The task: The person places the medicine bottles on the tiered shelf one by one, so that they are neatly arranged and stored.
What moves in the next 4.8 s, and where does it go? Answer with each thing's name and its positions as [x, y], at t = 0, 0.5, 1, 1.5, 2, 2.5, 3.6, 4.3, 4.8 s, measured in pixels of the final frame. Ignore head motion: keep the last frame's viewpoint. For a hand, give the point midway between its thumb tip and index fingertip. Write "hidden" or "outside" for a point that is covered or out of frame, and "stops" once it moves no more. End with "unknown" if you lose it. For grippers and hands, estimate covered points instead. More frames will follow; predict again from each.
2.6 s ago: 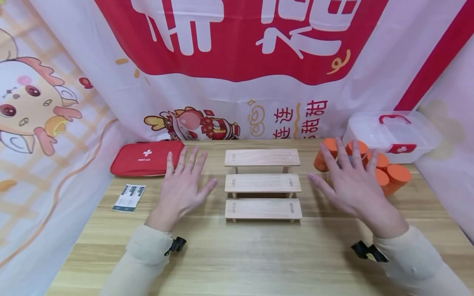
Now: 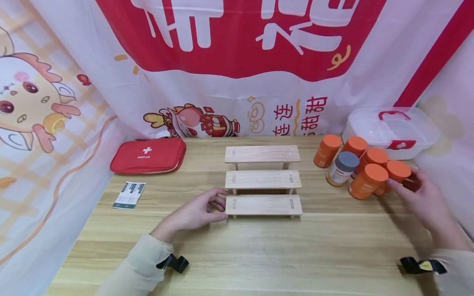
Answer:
orange medicine bottle: [393, 177] [393, 177] [406, 175] [420, 168] [407, 161] [381, 157] [313, 143] [276, 140] [253, 139]
right hand: [389, 171] [391, 172] [411, 167] [427, 158] [415, 150] [386, 143] [313, 131] [275, 130] [252, 130]

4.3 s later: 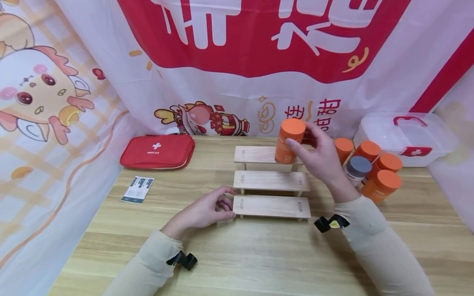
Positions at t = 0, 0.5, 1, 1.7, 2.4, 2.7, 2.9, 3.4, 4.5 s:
orange medicine bottle: [290, 141] [266, 139] [255, 139] stops
right hand: [288, 131] [264, 130] [252, 130] [252, 129] [258, 129] [270, 131] [282, 134] [307, 138] [374, 157]

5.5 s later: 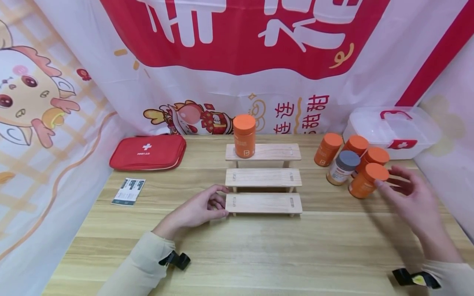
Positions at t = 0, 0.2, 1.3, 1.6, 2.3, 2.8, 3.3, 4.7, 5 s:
orange medicine bottle: [368, 181] [368, 181] [367, 181] [367, 181] [373, 182] [371, 176] [364, 169] [316, 143] [303, 138]
right hand: [378, 172] [374, 173] [370, 175] [370, 175] [376, 175] [374, 168] [367, 159] [317, 133] [304, 128]

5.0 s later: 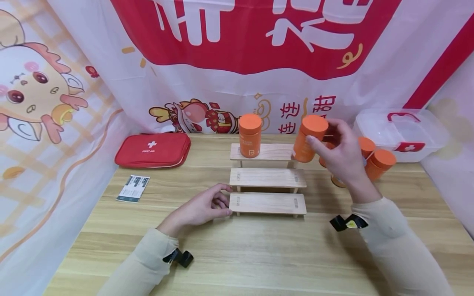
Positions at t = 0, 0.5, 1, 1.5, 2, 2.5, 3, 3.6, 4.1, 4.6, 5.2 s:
orange medicine bottle: [310, 139] [296, 136] [288, 135] stops
gray-capped medicine bottle: [338, 179] [338, 179] [338, 179] [338, 179] [338, 179] [338, 179] [338, 179] [338, 179] [338, 179] [352, 171] [350, 170]
right hand: [310, 129] [295, 126] [288, 128] [287, 128] unknown

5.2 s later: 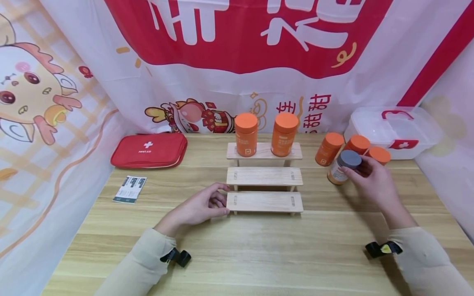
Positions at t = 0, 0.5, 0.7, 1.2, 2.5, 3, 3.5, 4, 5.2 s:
gray-capped medicine bottle: [344, 167] [343, 167] [343, 167] [345, 169] [337, 166] [325, 166] [306, 166] [284, 168] [252, 163]
right hand: [342, 161] [342, 161] [343, 161] [344, 163] [339, 158] [325, 157] [305, 159] [284, 162] [249, 158]

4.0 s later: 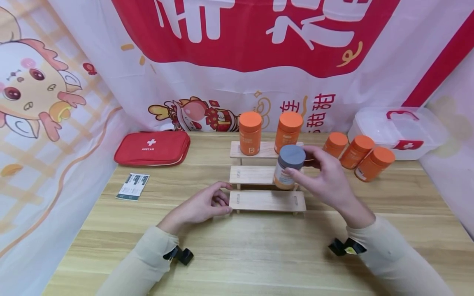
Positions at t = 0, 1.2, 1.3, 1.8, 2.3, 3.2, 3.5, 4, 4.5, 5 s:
gray-capped medicine bottle: [289, 167] [256, 162] [254, 161] [250, 161] stops
right hand: [288, 162] [253, 157] [251, 156] [246, 155] [247, 155] [247, 158] [256, 160] [286, 162] [325, 160] [358, 166]

